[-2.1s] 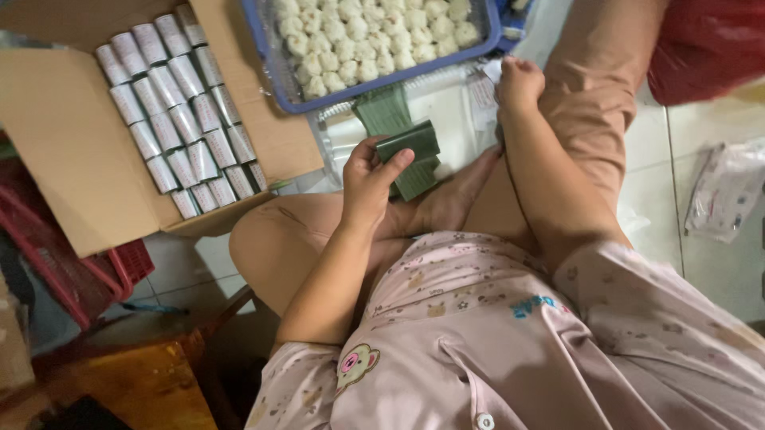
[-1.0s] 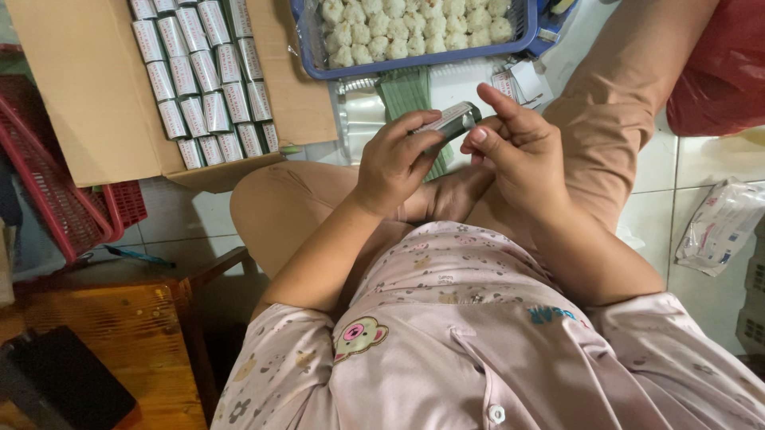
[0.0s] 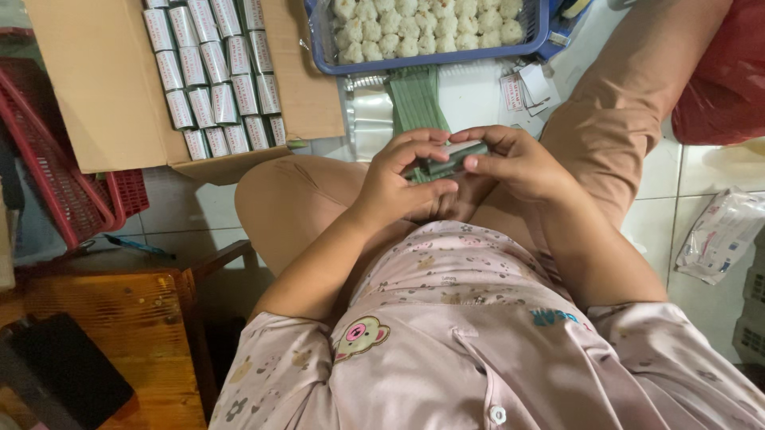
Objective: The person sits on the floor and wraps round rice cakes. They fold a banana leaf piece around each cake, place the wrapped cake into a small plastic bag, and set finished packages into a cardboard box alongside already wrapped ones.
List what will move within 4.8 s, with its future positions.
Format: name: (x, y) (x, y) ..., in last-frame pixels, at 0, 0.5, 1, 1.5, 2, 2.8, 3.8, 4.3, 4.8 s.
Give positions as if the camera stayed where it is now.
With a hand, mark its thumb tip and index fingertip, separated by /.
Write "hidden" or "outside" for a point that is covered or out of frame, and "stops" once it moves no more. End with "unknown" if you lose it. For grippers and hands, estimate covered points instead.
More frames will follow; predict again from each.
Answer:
bagged leaf-wrapped rice cake: (452, 160) (436, 162) (267, 129) (269, 118) (268, 121) (274, 128) stops
printed paper label: (454, 148) (433, 164) (269, 127) (268, 123) (268, 120) (274, 128) stops
translucent wrapping sheet: hidden hidden hidden hidden hidden (459, 120) (452, 110) (522, 20) (379, 15)
left hand: (451, 188)/(443, 159) (438, 194)/(437, 115) (283, 157)/(263, 111) (279, 140)/(262, 106) (273, 133)/(258, 106) (441, 172)/(445, 150) (439, 141)/(414, 81) (377, 92)/(332, 83) (342, 69)/(338, 72)
right hand: (469, 164)/(454, 136) (451, 181)/(445, 124) (465, 152)/(469, 99) (487, 146)/(498, 96) (477, 154)/(483, 113) (467, 121)/(499, 104) (469, 107)/(478, 106) outside (385, 47)/(383, 34)

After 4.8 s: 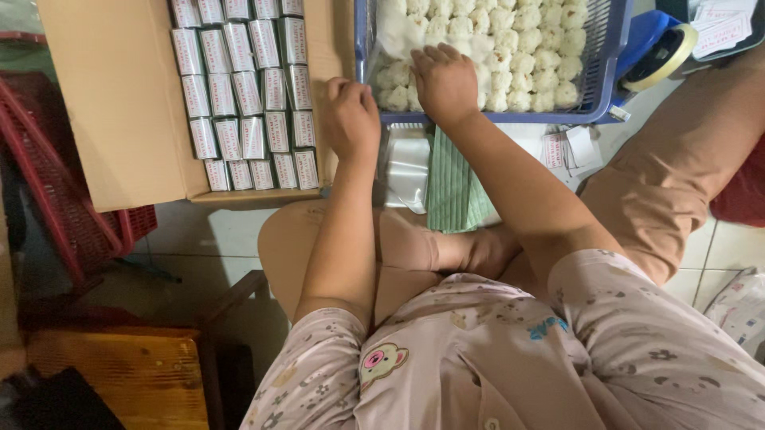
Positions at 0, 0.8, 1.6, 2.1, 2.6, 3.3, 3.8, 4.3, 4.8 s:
translucent wrapping sheet: (412, 36) (417, 51) (445, 53) (456, 114) (462, 144) (482, 163) (490, 189) (494, 174) (483, 176)
round rice cake: hidden (429, 72) (444, 71) (464, 125) (464, 161) (474, 174) (489, 202) (488, 190) (485, 184)
left hand: (368, 87)/(363, 89) (375, 67)/(390, 64) (371, 70)/(362, 68) (424, 118)/(439, 90) (442, 126)/(470, 114) (473, 178)/(489, 131) (467, 163)/(497, 173) (487, 189)/(488, 167) (475, 170)/(484, 160)
right hand: (415, 70)/(414, 56) (420, 89)/(431, 62) (458, 67)/(436, 56) (483, 126)/(460, 95) (465, 181)/(472, 149) (500, 225)/(494, 214) (503, 183)/(509, 171) (507, 173)/(515, 144) (508, 178)/(506, 172)

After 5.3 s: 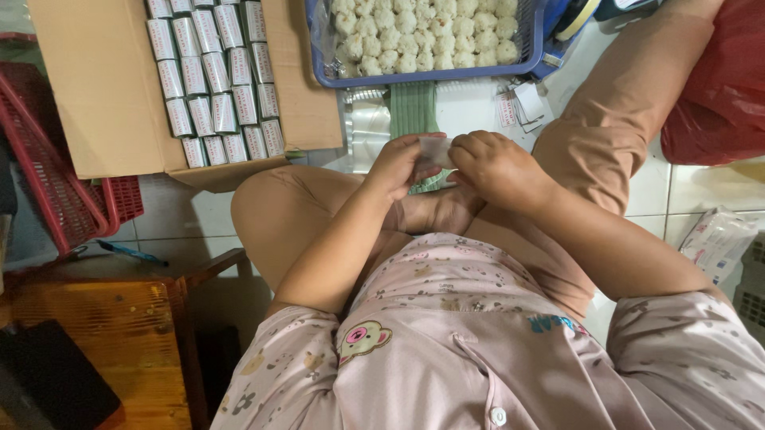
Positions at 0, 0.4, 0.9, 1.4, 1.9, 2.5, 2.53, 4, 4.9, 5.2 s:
translucent wrapping sheet: (435, 152) (458, 130) (460, 130) (429, 143) (411, 147) (411, 149) (411, 150) (425, 128) (450, 135) (451, 135)
round rice cake: (436, 155) (458, 136) (460, 135) (430, 144) (412, 154) (411, 156) (411, 157) (428, 134) (449, 156) (452, 153)
banana leaf piece: hidden (412, 134) (412, 134) (404, 130) (409, 122) (409, 122) (409, 122) (431, 145) (447, 159) (450, 154)
left hand: (427, 141)/(443, 138) (411, 124)/(396, 116) (391, 125)/(380, 126) (392, 129)/(378, 123) (396, 135)/(384, 121) (397, 133)/(384, 118) (397, 133)/(385, 118) (431, 138)/(435, 129) (441, 146)/(452, 136) (443, 151)/(454, 135)
right hand: (455, 174)/(457, 157) (456, 146)/(464, 125) (463, 144)/(469, 128) (434, 146)/(436, 138) (419, 160)/(419, 148) (417, 163)/(421, 152) (417, 163)/(421, 152) (440, 143)/(444, 129) (461, 173)/(425, 170) (455, 186)/(435, 170)

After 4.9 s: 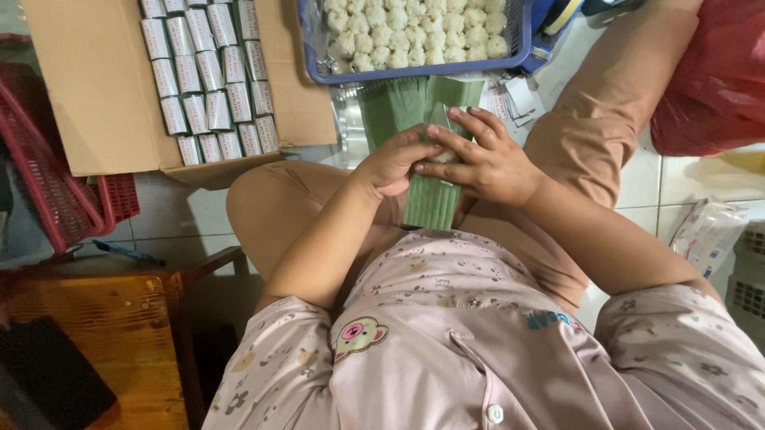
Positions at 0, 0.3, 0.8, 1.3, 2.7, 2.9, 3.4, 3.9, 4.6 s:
banana leaf piece: (441, 155) (443, 150) (454, 138) (454, 157) (437, 133) (437, 139) (458, 152) (447, 159) (444, 162)
left hand: (435, 143)/(446, 133) (437, 148)/(448, 132) (451, 157)/(459, 142) (446, 159)/(449, 162) (440, 157)/(435, 131) (438, 160)/(435, 139) (371, 146)/(344, 134) (337, 101)/(336, 95) (339, 118)/(331, 99)
right hand: (455, 170)/(419, 166) (449, 182)/(429, 166) (458, 150)/(482, 120) (459, 158)/(462, 156) (447, 143)/(448, 111) (448, 151)/(452, 123) (466, 146)/(461, 131) (455, 155)/(450, 136) (453, 156)/(447, 139)

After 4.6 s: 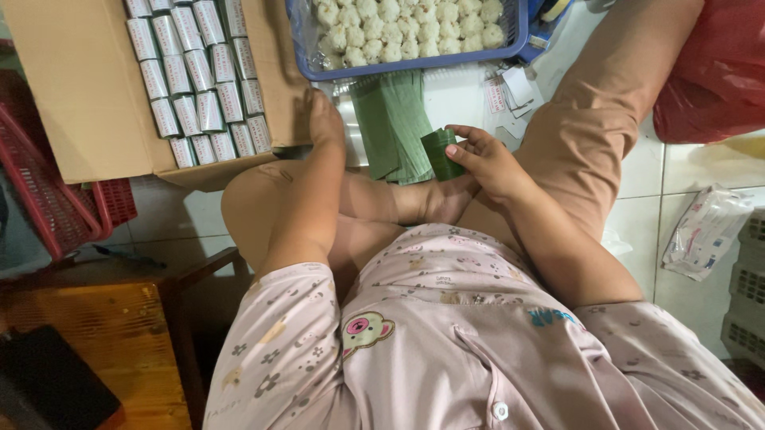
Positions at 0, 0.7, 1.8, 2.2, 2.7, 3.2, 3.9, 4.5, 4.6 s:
banana leaf piece: (442, 154) (439, 143) (442, 138) (433, 144) (433, 150) (432, 153) (421, 158) (401, 146) (401, 145)
small clear plastic bag: (347, 125) (382, 130) (423, 160) (431, 160) (433, 161) (432, 161) (421, 159) (400, 142) (400, 140)
left hand: (335, 111)/(327, 92) (361, 114)/(356, 106) (423, 140)/(424, 128) (421, 141)/(419, 122) (424, 146)/(422, 130) (425, 150)/(421, 133) (420, 161)/(407, 131) (398, 147)/(386, 122) (400, 149)/(387, 122)
right hand: (452, 148)/(445, 131) (456, 136)/(439, 129) (447, 141)/(446, 124) (441, 149)/(444, 129) (442, 152)/(438, 139) (440, 157)/(434, 141) (443, 152)/(440, 148) (509, 101)/(520, 92) (510, 104)/(522, 95)

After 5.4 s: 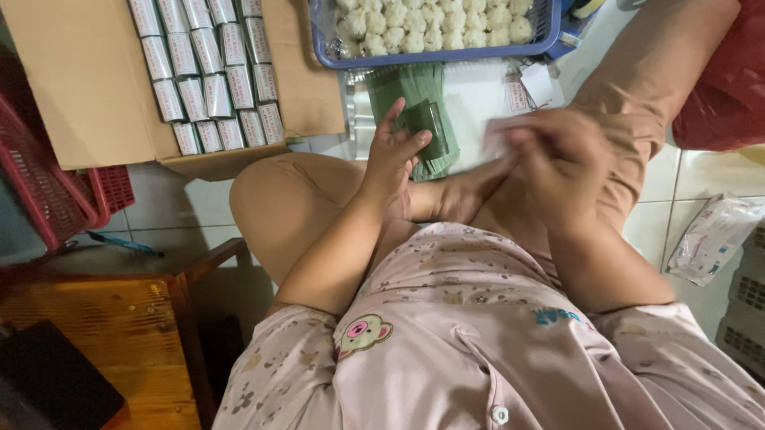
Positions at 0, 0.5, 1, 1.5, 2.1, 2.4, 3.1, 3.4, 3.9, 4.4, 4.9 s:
banana leaf piece: (427, 130) (432, 130) (428, 132) (425, 134) (446, 161) (437, 149) (441, 150) (444, 157) stops
small clear plastic bag: (427, 130) (432, 130) (428, 132) (425, 134) (446, 161) (437, 149) (441, 150) (444, 157) stops
printed paper label: (500, 134) (449, 130) (436, 133) (428, 134) (445, 166) (438, 153) (443, 148) (445, 157) (442, 152) stops
left hand: (425, 136)/(403, 101) (432, 138)/(411, 96) (431, 139)/(406, 96) (426, 138)/(404, 96) (446, 165)/(442, 147) (440, 151)/(431, 134) (439, 145)/(433, 135) (439, 154)/(439, 139) (436, 140)/(439, 135) stops
right hand: (515, 128)/(524, 128) (457, 126)/(461, 123) (449, 136)/(454, 131) (446, 138)/(450, 127) (497, 138)/(488, 86) (550, 143)/(533, 78) (452, 154)/(455, 130) (457, 155)/(459, 137) (452, 152)/(479, 138) (453, 158)/(464, 134) (457, 173)/(448, 151)

